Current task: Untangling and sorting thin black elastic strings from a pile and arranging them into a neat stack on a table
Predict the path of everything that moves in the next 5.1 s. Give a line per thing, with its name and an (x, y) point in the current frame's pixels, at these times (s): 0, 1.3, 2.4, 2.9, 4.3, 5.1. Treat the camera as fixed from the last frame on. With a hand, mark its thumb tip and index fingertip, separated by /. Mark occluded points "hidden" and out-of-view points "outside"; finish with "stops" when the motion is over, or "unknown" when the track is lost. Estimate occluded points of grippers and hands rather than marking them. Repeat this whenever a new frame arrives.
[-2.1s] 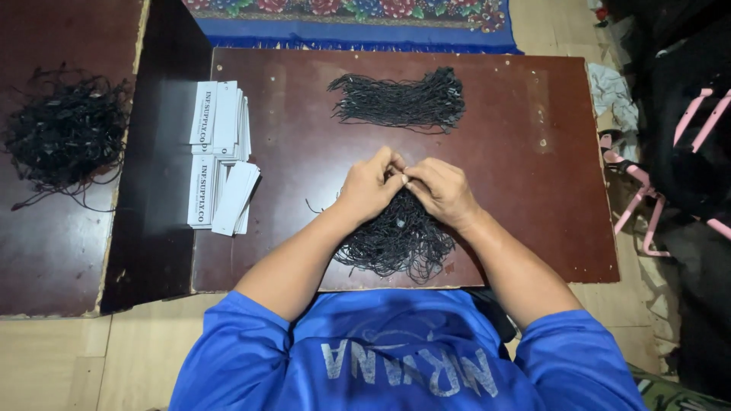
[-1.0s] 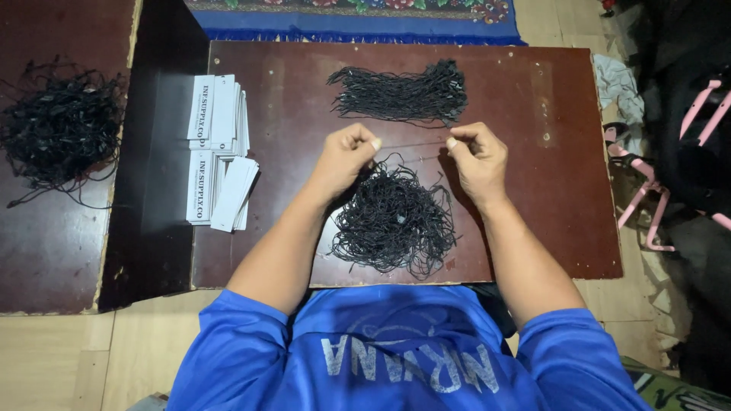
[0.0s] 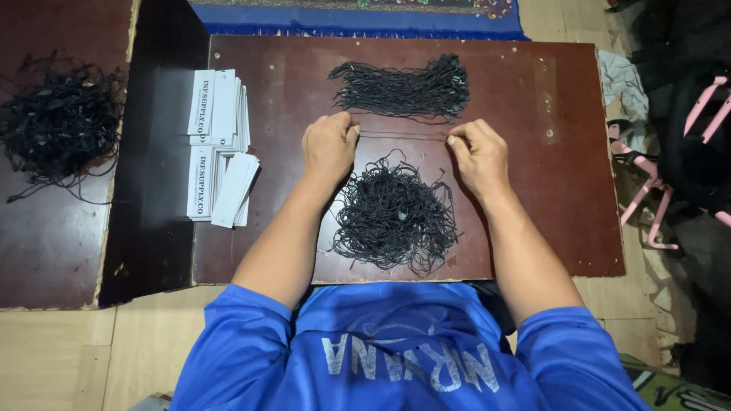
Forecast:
thin black elastic string: (402, 137) (406, 135) (403, 130) (400, 129) (402, 120) hidden
left hand: (355, 130)/(354, 128) (352, 131)/(357, 126) (356, 142)/(353, 131) (388, 156)/(386, 151) (397, 155)/(394, 138) (393, 172)/(390, 167)
right hand: (452, 136)/(451, 133) (467, 135)/(461, 130) (452, 145)/(452, 134) (434, 155)/(430, 151) (415, 164)/(414, 140) (424, 156)/(420, 149)

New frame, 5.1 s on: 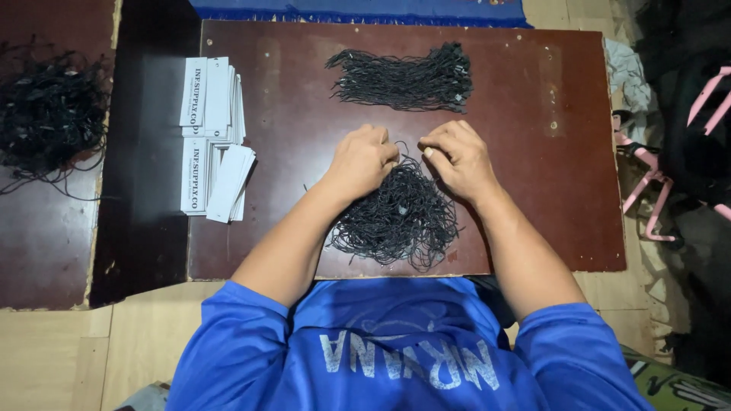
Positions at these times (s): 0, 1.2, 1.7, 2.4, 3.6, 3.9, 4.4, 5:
thin black elastic string: hidden hidden hidden (405, 158) (411, 169) (408, 169) (420, 153) (404, 119)
left hand: (393, 165)/(391, 160) (388, 143)/(392, 138) (387, 143)/(392, 136) (407, 164)/(415, 133) (420, 178)/(426, 139) (418, 187)/(430, 149) (413, 168)/(415, 171) (359, 117)/(355, 118)
right hand: (426, 149)/(421, 142) (427, 149)/(422, 142) (426, 151)/(419, 144) (408, 167)/(403, 157) (414, 162)/(419, 162) (408, 167)/(414, 167) (440, 141)/(444, 140) (459, 127)/(459, 124)

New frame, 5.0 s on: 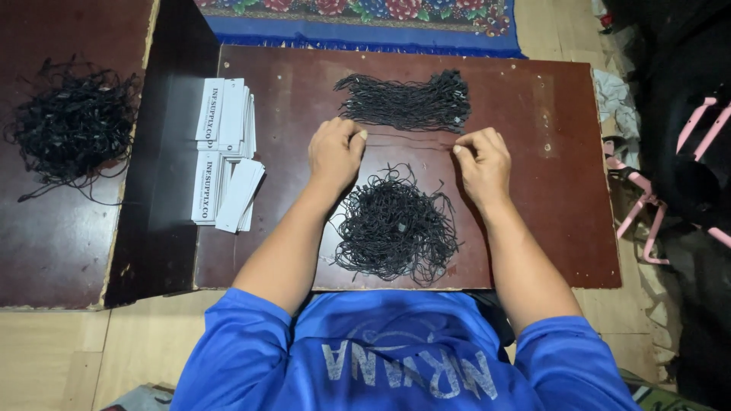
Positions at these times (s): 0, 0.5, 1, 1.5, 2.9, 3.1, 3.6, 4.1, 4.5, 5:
left hand: (364, 135)/(359, 136) (341, 131)/(343, 125) (346, 137)/(335, 131) (397, 172)/(391, 163) (400, 170)/(400, 149) (398, 165)/(399, 146) (387, 171)/(393, 163) (394, 171)/(397, 162) (411, 184)/(415, 173) (407, 182)/(402, 182)
right hand: (458, 147)/(458, 143) (436, 160)/(436, 147) (447, 157)/(452, 144) (423, 172)/(421, 160) (434, 159)/(437, 149) (433, 158)/(436, 142) (417, 186)/(414, 183) (415, 178)/(422, 180) (419, 177)/(420, 173) (420, 176)/(418, 174)

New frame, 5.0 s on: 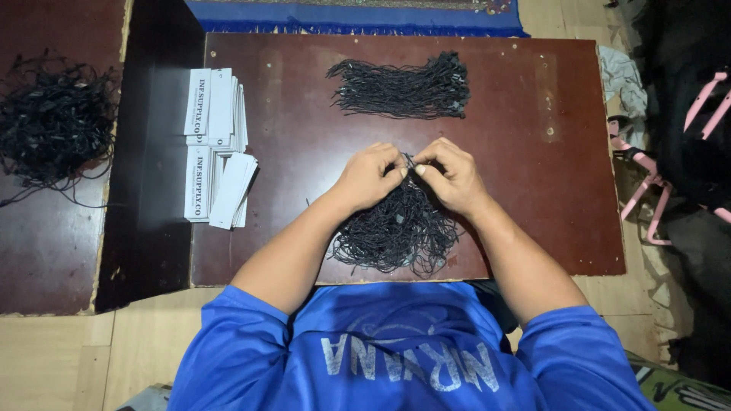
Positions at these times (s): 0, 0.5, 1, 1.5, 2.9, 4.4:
thin black elastic string: (410, 164) (410, 169) (410, 165) (409, 164) (417, 150) (415, 147)
left hand: (405, 172)/(400, 173) (409, 180)/(409, 166) (405, 166)/(405, 167) (401, 157)/(404, 161) (403, 162)/(404, 163) (399, 156)/(406, 150)
right hand: (418, 166)/(416, 164) (415, 168)/(412, 163) (415, 166)/(412, 163) (417, 162)/(417, 161) (446, 137)/(444, 136) (438, 151)/(441, 144)

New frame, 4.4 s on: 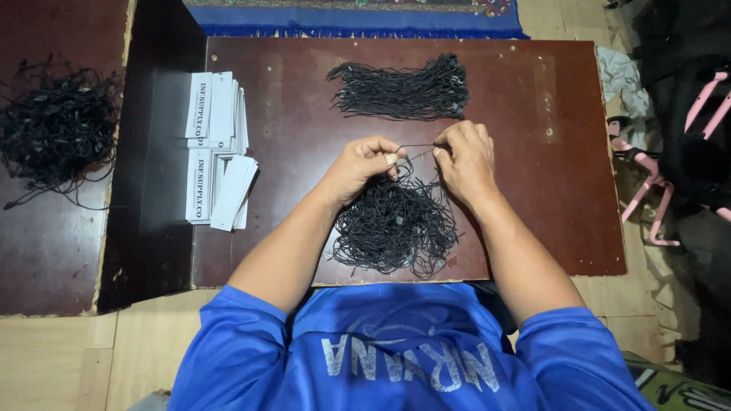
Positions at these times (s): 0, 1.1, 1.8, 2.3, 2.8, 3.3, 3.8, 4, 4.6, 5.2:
thin black elastic string: (413, 148) (412, 153) (414, 157) (412, 159) (409, 142) (402, 129) stops
left hand: (397, 157)/(404, 151) (400, 160)/(406, 154) (400, 163)/(408, 155) (400, 167)/(409, 161) (393, 151)/(403, 147) (366, 125)/(376, 125) (349, 128)/(350, 119) (342, 125)/(343, 116) (375, 157)/(368, 130) (374, 161)/(366, 143)
right hand: (437, 152)/(440, 145) (436, 151)/(440, 147) (429, 154)/(432, 140) (426, 152)/(424, 153) (441, 141)/(436, 136) (452, 134)/(447, 130) (458, 138)/(453, 126) (469, 133)/(463, 120) (473, 134)/(465, 125) (472, 135)/(459, 129)

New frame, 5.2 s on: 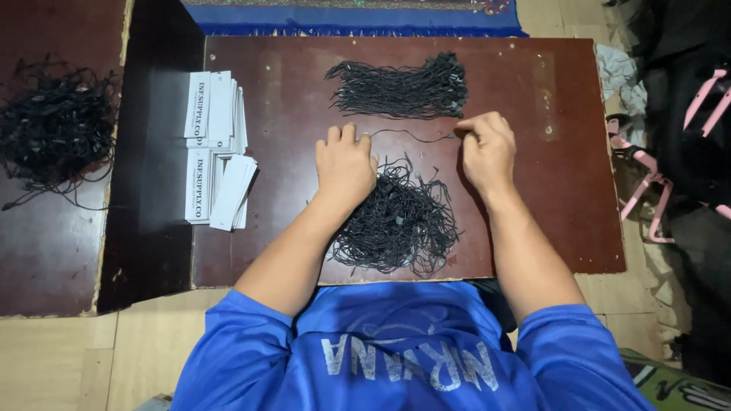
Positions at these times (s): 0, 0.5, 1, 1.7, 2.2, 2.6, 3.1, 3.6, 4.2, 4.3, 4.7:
thin black elastic string: hidden hidden hidden hidden hidden (412, 168) (404, 168) (402, 171) (409, 166) (413, 165) (415, 148)
left hand: (374, 160)/(366, 142) (378, 167)/(365, 142) (374, 154)/(354, 125) (376, 146)/(357, 112) (383, 150)/(375, 119) (412, 173)/(417, 145) (410, 178)/(416, 162) (413, 184)/(415, 166) (407, 170)/(407, 172) (404, 172)/(405, 173) (395, 160)/(396, 161)
right hand: (472, 134)/(458, 128) (460, 142)/(451, 139) (455, 142)/(452, 133) (425, 160)/(425, 156) (418, 171)/(427, 169) (417, 162)/(412, 162) (410, 166)/(405, 161) (406, 173)/(407, 171) (420, 161)/(413, 156) (423, 157)/(419, 153) (447, 139)/(442, 135)

